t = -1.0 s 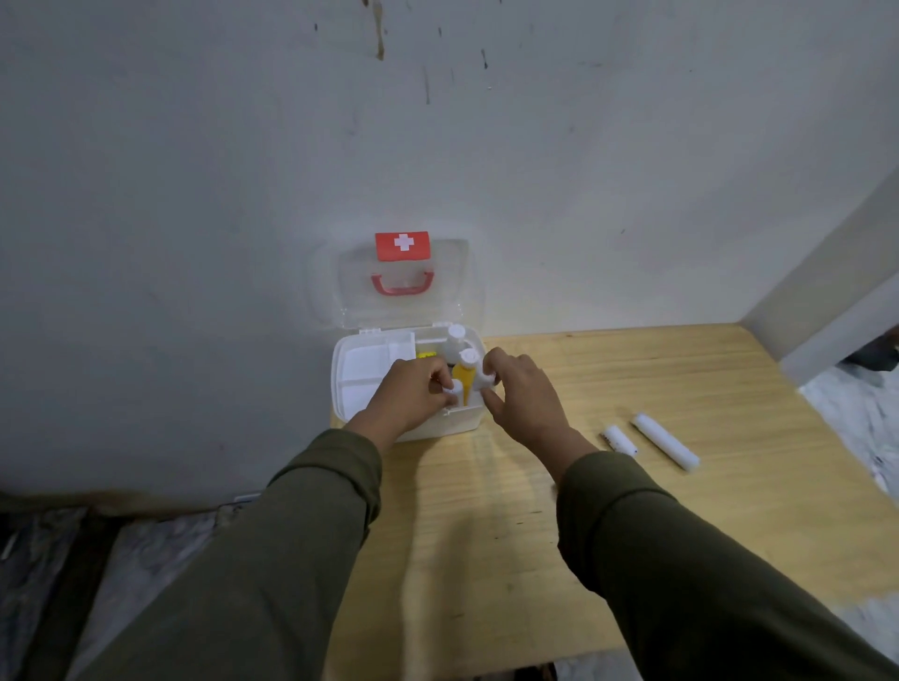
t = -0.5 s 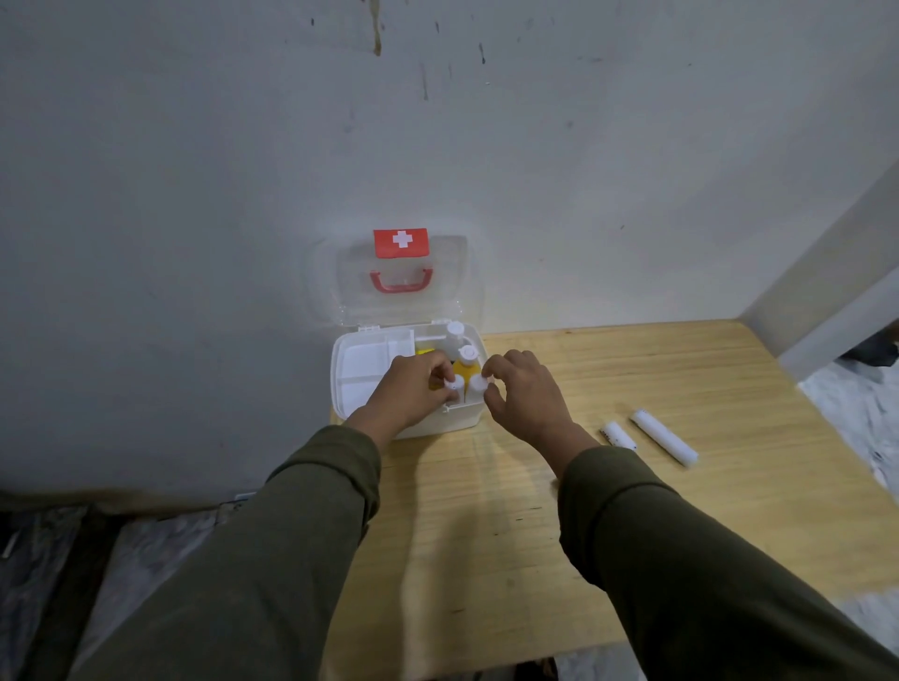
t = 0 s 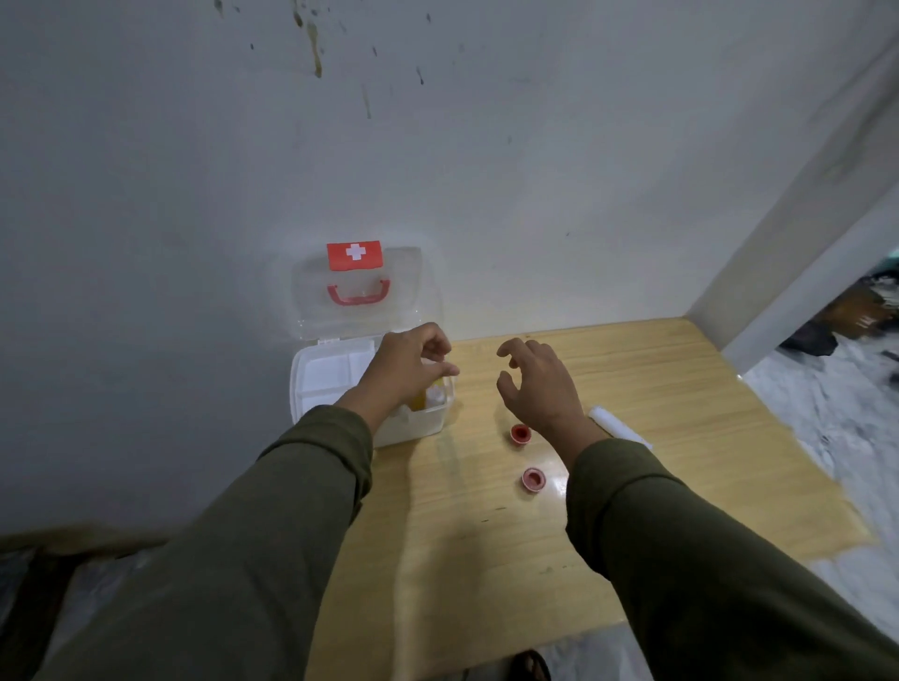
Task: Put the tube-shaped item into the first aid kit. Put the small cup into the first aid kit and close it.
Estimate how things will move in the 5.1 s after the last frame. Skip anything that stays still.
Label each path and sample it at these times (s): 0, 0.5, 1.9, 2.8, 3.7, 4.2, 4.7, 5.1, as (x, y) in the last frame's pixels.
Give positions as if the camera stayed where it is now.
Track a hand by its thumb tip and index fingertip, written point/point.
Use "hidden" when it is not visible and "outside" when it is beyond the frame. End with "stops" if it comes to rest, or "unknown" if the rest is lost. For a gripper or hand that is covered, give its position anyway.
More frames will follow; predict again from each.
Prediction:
short white bandage roll: (577, 434) (577, 434) (542, 375) (322, 404) (317, 408) stops
long white tube-shaped roll: (620, 428) (620, 428) (589, 381) (362, 383) (363, 388) stops
left hand: (457, 371)/(447, 353) (567, 399)/(552, 380) (554, 388)/(547, 366) (337, 411)/(323, 389) (384, 390)/(362, 359) (516, 445)/(484, 416) (557, 498)/(518, 461) (550, 488)/(522, 467)
right hand: (504, 371)/(502, 351) (595, 391)/(587, 365) (576, 369)/(565, 349) (349, 360)/(359, 340) (390, 340)/(394, 314) (520, 400)/(516, 370) (525, 453)/(513, 418) (520, 448)/(511, 426)

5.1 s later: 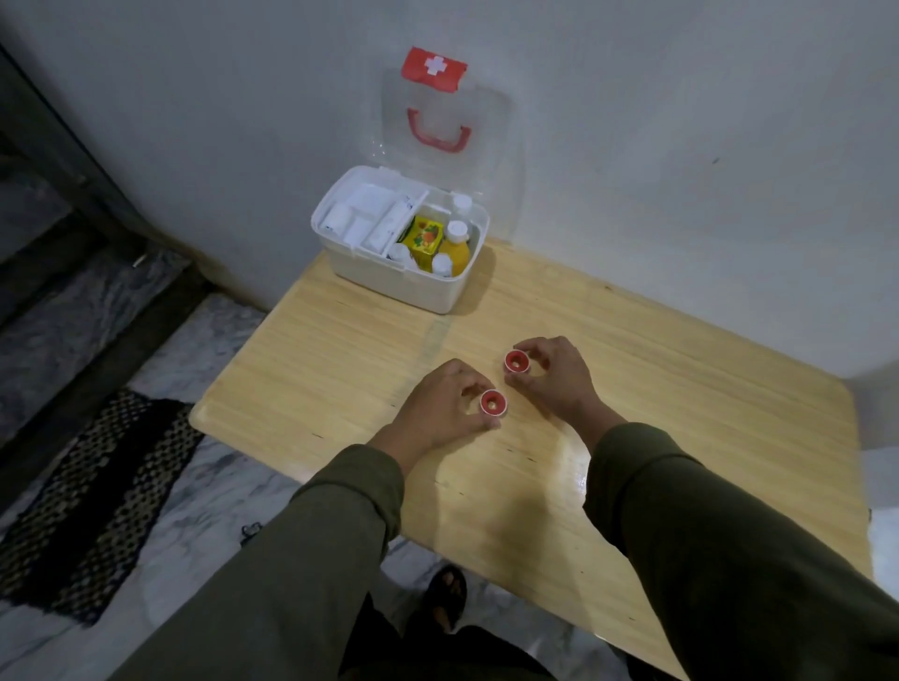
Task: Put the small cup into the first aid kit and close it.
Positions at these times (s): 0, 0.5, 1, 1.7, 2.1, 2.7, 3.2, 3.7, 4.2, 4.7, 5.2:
small red and white cup: (493, 403) (448, 307) (351, 165) (360, 186) (357, 186) (362, 176) stops
small red and white cup: (517, 362) (528, 257) (401, 165) (369, 190) (371, 198) (371, 189) stops
clear first aid kit lid with red handle: (437, 126) (437, 126) (437, 126) (437, 126) (437, 126) (437, 126) (422, 138) (403, 206) (405, 219) (423, 218) (436, 210)
left hand: (500, 424)/(491, 391) (455, 328)/(448, 296) (353, 181)/(355, 149) (356, 195)/(363, 168) (353, 192)/(362, 165) (384, 87)/(386, 31) (375, 122)/(378, 57) (344, 238)/(350, 174) (340, 250)/(349, 187) (370, 243)/(378, 171) (380, 229)/(392, 158)
right hand: (505, 376)/(513, 353) (510, 275)/(526, 251) (385, 183)/(406, 158) (358, 204)/(379, 187) (358, 209)/(383, 186) (389, 110)/(455, 49) (362, 117)/(440, 68) (327, 236)/(405, 197) (366, 265)/(401, 221) (382, 256)/(414, 189) (392, 243)/(429, 177)

